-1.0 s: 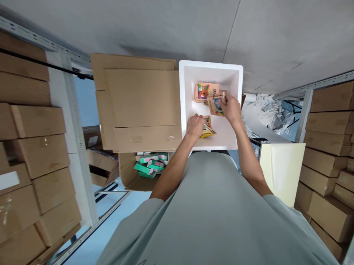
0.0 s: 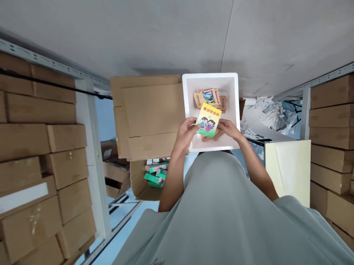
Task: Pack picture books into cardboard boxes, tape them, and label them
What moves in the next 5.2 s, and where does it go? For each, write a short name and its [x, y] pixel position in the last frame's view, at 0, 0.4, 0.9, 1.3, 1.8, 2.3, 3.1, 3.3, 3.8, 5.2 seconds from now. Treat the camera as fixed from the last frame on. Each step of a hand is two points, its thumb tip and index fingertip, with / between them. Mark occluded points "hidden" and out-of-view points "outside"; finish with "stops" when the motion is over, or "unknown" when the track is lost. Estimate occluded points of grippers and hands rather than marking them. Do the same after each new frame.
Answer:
yellow and green picture book: [209, 120] [253, 143] [301, 210] [323, 238] [333, 239] [353, 233] outside outside outside outside
left hand: [202, 125]/[200, 121] [245, 143]/[242, 137] [293, 202]/[294, 195] [322, 236]/[317, 224] [332, 241]/[325, 226] [348, 238]/[347, 233] outside/[348, 204] outside outside outside
right hand: [215, 123]/[213, 124] [260, 158]/[254, 151] [303, 231]/[295, 214] [322, 256]/[313, 238] [334, 256]/[328, 244] [351, 238]/[345, 229] outside/[351, 219] outside outside outside

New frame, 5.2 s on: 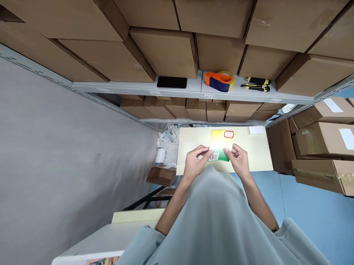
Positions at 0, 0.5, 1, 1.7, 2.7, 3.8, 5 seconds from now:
yellow and green picture book: [221, 146] [225, 140] [221, 151] [221, 143] [221, 146] [205, 150] [187, 135]
left hand: [214, 150]/[213, 152] [218, 154]/[219, 151] [212, 151]/[211, 148] [220, 158]/[221, 150] [216, 155]/[215, 148] [197, 157]/[198, 150] [179, 155]/[178, 154]
right hand: [224, 148]/[222, 146] [217, 153]/[219, 143] [224, 153]/[221, 150] [218, 156]/[218, 148] [223, 151]/[220, 147] [207, 152]/[210, 148] [225, 146]/[228, 148]

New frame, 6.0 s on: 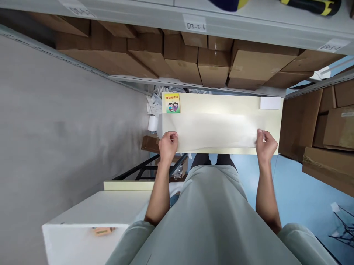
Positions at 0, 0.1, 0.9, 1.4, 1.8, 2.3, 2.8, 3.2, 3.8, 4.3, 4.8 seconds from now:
yellow and green picture book: [173, 103] [173, 103] [173, 103] [173, 103] [172, 104] [194, 107] [240, 131] [241, 131] [241, 131] [240, 132] [228, 131]
translucent wrapping sheet: [213, 132] [218, 133] [216, 131] [209, 130] [209, 130] [209, 130] [209, 130] [214, 132] [215, 133] [214, 132] [200, 132]
left hand: [176, 136]/[177, 135] [183, 134]/[184, 134] [209, 138]/[206, 129] [201, 132]/[200, 126] [166, 111]/[165, 107] [184, 110]/[186, 109] [234, 133]/[234, 134] [234, 134]/[234, 133] [234, 135]/[235, 134] [238, 132]/[238, 131] [221, 130]/[222, 130]
right hand: [260, 130]/[258, 132] [266, 128]/[261, 131] [255, 124]/[256, 125] [191, 119]/[192, 121] [177, 111]/[179, 114] [195, 112]/[197, 111] [244, 134]/[244, 136] [250, 133]/[249, 134] [251, 133]/[249, 133] [244, 135]/[242, 135] [236, 135]/[235, 135]

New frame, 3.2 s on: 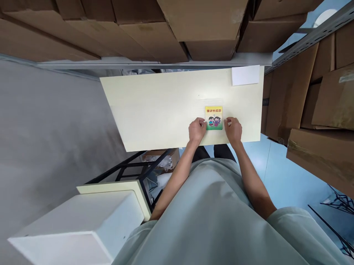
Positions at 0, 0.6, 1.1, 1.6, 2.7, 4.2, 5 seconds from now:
yellow and green picture book: [213, 118] [214, 118] [205, 121] [193, 121] [212, 119] [218, 123] [218, 123]
translucent wrapping sheet: [177, 124] [178, 124] [167, 126] [156, 126] [175, 123] [199, 130] [199, 130]
left hand: [205, 123]/[205, 122] [206, 123]/[207, 122] [202, 121]/[204, 119] [186, 119]/[189, 120] [201, 114]/[203, 115] [200, 9]/outside [185, 26]/outside
right hand: [225, 120]/[225, 121] [226, 119]/[225, 120] [210, 125]/[208, 126] [202, 126]/[203, 125] [218, 118]/[221, 116] outside outside

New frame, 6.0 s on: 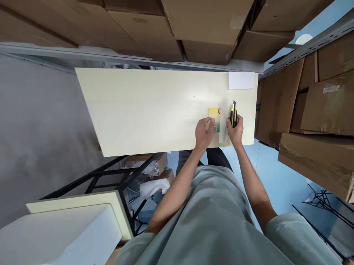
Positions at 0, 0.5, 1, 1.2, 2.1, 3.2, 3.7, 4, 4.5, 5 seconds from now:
translucent wrapping sheet: [213, 122] [208, 123] [205, 122] [205, 122] [206, 122] [213, 120] [213, 120] [213, 120] [213, 120] [216, 120]
yellow and black utility knife: [233, 115] [217, 115] [208, 112] [207, 111] [209, 122] [220, 140] outside hidden hidden hidden
left hand: [212, 120]/[212, 119] [207, 119]/[206, 121] [197, 105]/[197, 105] [198, 101]/[196, 104] [198, 101]/[197, 103] [200, 105]/[201, 105] outside/[240, 1] unknown
right hand: [227, 120]/[233, 112] [212, 120]/[218, 113] [206, 118]/[210, 106] [205, 116]/[209, 104] [211, 130]/[210, 116] [225, 150]/[221, 135] outside unknown

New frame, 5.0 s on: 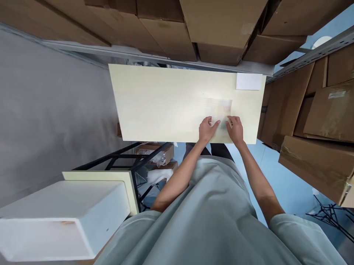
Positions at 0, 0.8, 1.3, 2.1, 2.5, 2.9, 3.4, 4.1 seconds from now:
yellow and green picture book: [222, 118] [221, 118] [229, 127] [143, 124] [115, 121] [90, 123] [48, 114] [71, 103]
translucent wrapping sheet: [221, 118] [220, 118] [229, 126] [135, 125] [103, 121] [76, 123] [28, 118] [52, 101]
left hand: [217, 121]/[213, 119] [212, 120]/[211, 122] [221, 128]/[217, 128] [135, 133]/[146, 125] [70, 127]/[91, 118] [42, 127]/[59, 120] outside/[9, 112] outside/[18, 87]
right hand: [228, 122]/[227, 117] [221, 117]/[227, 121] [232, 129]/[232, 125] [128, 125]/[150, 120] [102, 121]/[123, 119] [68, 126]/[102, 122] outside/[39, 116] [47, 94]/[77, 96]

